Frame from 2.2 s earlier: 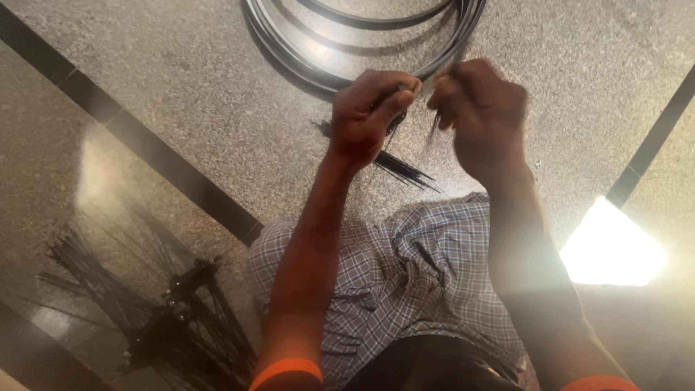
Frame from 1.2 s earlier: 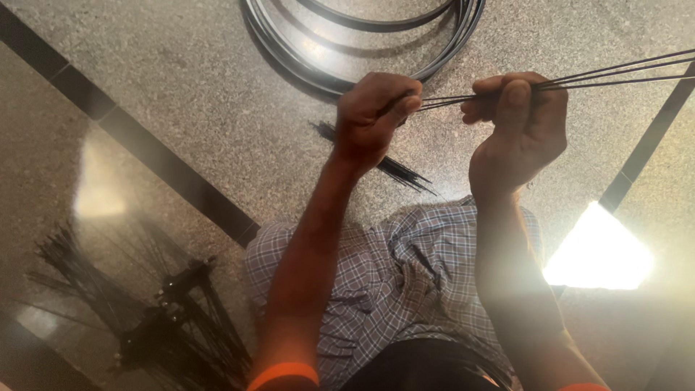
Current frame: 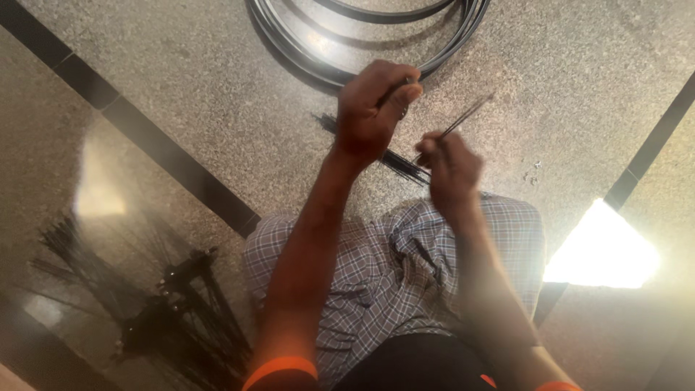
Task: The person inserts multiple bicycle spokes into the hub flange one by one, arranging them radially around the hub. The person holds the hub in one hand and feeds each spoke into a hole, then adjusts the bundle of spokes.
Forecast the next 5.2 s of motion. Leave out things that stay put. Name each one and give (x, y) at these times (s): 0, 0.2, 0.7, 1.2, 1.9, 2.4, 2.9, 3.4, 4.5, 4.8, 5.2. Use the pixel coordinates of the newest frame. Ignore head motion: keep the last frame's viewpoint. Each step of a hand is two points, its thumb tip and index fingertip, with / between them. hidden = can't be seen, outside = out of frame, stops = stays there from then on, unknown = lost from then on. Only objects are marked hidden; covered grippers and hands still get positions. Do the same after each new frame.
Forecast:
black bicycle wheel hub: (396, 98) (388, 93) (398, 95) (392, 97) (394, 103) (395, 104) (398, 105) (405, 111) (402, 109) (397, 111) (392, 113)
small bunch of black spokes: (453, 127) (430, 151) (411, 154) (534, 133) (553, 128) (535, 87) (456, 69) (455, 69) (501, 63) (420, 80) (414, 60)
left hand: (415, 84)/(416, 79) (403, 80)/(405, 74) (415, 87)/(413, 81) (409, 89)/(407, 84) (419, 88)/(413, 87) (422, 91)/(414, 89) (420, 92)/(416, 89) (427, 100)/(422, 96) (422, 94)/(417, 95) (410, 88)/(410, 87) (403, 90)/(401, 85)
right hand: (431, 135)/(423, 141) (412, 155)/(409, 152) (396, 164)/(394, 163) (494, 130)/(475, 123) (485, 116)/(465, 109) (467, 93)/(454, 94) (439, 97)/(436, 114) (441, 87)/(436, 100) (459, 81)/(449, 76) (418, 88)/(408, 81) (407, 99)/(404, 77)

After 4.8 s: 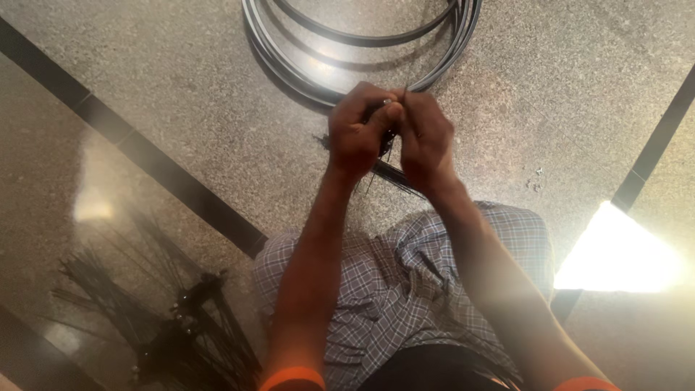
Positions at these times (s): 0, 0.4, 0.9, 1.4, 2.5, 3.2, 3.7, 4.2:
black bicycle wheel hub: (384, 126) (381, 128) (381, 129) (379, 126) (360, 119) (385, 126) (390, 126) (395, 137)
small bunch of black spokes: (404, 96) (397, 79) (397, 78) (390, 81) hidden hidden hidden hidden
left hand: (395, 104)/(395, 103) (390, 106)/(388, 101) (390, 105)/(389, 102) (383, 97)/(382, 94) (357, 85)/(355, 90) (392, 103)/(395, 103) (394, 103)/(401, 102) (397, 109)/(406, 120)
right hand: (402, 104)/(393, 97) (394, 114)/(389, 94) (391, 117)/(391, 94) (389, 145)/(395, 119) (360, 185)/(365, 175) (378, 172)/(387, 158) (378, 169)/(388, 155) (371, 168)/(402, 129)

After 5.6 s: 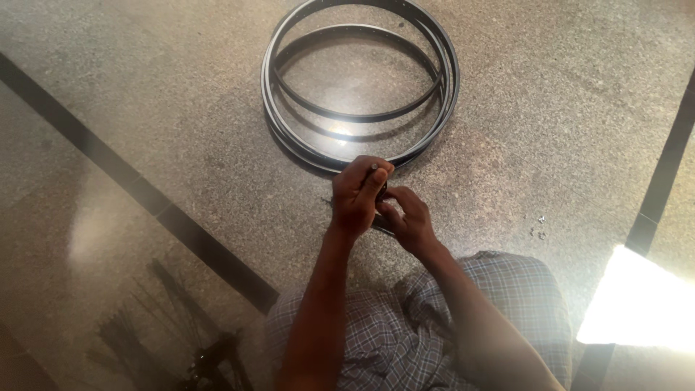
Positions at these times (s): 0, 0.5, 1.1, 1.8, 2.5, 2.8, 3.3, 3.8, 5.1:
black bicycle wheel hub: (376, 185) (367, 181) (355, 179) (356, 183) (351, 183) (355, 183) (362, 183) (364, 183) (373, 182)
pair of black spokes: hidden hidden hidden hidden (400, 213) (400, 182) (422, 208) (402, 220) (509, 217)
left hand: (384, 168)/(388, 168) (367, 162)/(374, 160) (356, 160)/(362, 159) (356, 161)/(362, 161) (350, 160)/(359, 161) (358, 162)/(364, 162) (371, 167)/(371, 166) (372, 166)/(372, 164) (387, 169)/(384, 169)
right hand: (381, 206)/(384, 192) (389, 230)/(391, 218) (390, 225)/(391, 213) (383, 226)/(389, 218) (396, 211)/(396, 208) (399, 200)/(397, 198) (400, 219)/(401, 215) (392, 227)/(391, 224) (458, 205)/(450, 191)

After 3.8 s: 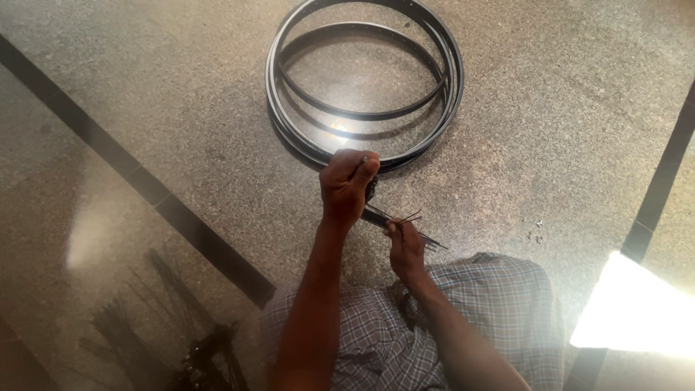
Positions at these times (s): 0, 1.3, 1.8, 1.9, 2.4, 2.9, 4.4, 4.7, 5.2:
black bicycle wheel hub: (366, 179) (375, 179) (376, 179) stops
pair of black spokes: (402, 220) (506, 214) (501, 215) (500, 214) (501, 194) (487, 183) (445, 132) (392, 163) (392, 170)
left hand: (374, 163)/(374, 161) (389, 167)/(386, 166) (395, 169)/(391, 171) (395, 169)/(391, 170) (399, 174)/(393, 173) (398, 174)/(395, 172) (394, 175)/(395, 168) (392, 174)/(397, 170) (392, 173)/(390, 165)
right hand: (392, 227)/(391, 223) (457, 201)/(450, 188) (445, 201)/(440, 190) (446, 199)/(438, 190) (446, 183)/(438, 182) (437, 177)/(430, 179) (424, 148)/(417, 145) (398, 158)/(397, 155) (408, 165)/(406, 163)

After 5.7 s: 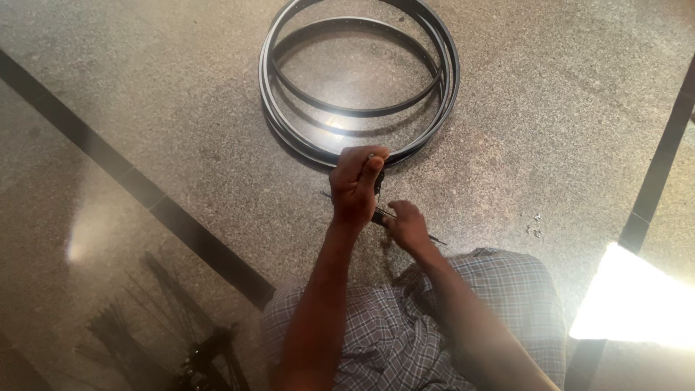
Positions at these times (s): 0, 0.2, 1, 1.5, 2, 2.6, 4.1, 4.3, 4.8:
black bicycle wheel hub: (372, 175) (371, 174) (370, 173) (375, 175) (377, 177) (382, 180) (424, 226) (420, 223) (406, 188)
single black spoke: hidden hidden (404, 222) (506, 157) (510, 172) (447, 144) hidden hidden hidden
left hand: (378, 160)/(383, 154) (374, 158)/(379, 151) (374, 157)/(377, 150) (387, 165)/(389, 164) (392, 167)/(391, 167) (401, 170)/(400, 165) (423, 201)/(429, 193) (421, 194)/(424, 186) (407, 164)/(414, 161)
right hand: (387, 218)/(391, 203) (385, 230)/(387, 212) (399, 218)/(398, 219) (455, 177)/(453, 176) (442, 171)/(446, 169) (411, 162)/(413, 161) (387, 240)/(395, 199) (383, 234)/(381, 196) (372, 229)/(373, 175)

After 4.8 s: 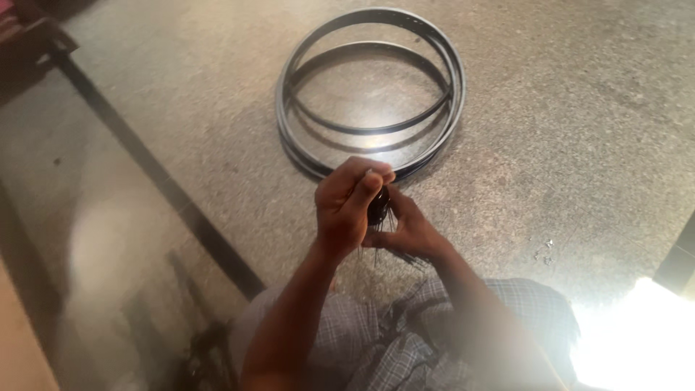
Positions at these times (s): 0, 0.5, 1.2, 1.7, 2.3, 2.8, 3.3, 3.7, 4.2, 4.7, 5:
left hand: (375, 175)/(384, 173) (381, 175)/(390, 172) (379, 188)/(388, 183) (386, 193)/(392, 188) (395, 198)/(393, 188) (391, 197)/(390, 187) (393, 198)/(393, 190) stops
right hand: (362, 242)/(369, 189) (370, 226)/(375, 184) (375, 233)/(379, 192) (386, 222)/(389, 190) (376, 229)/(387, 190) (379, 232)/(385, 196) (374, 232)/(378, 203) (378, 234)/(378, 209) (376, 232)/(376, 206) (376, 234)/(375, 213) (376, 234)/(376, 216)

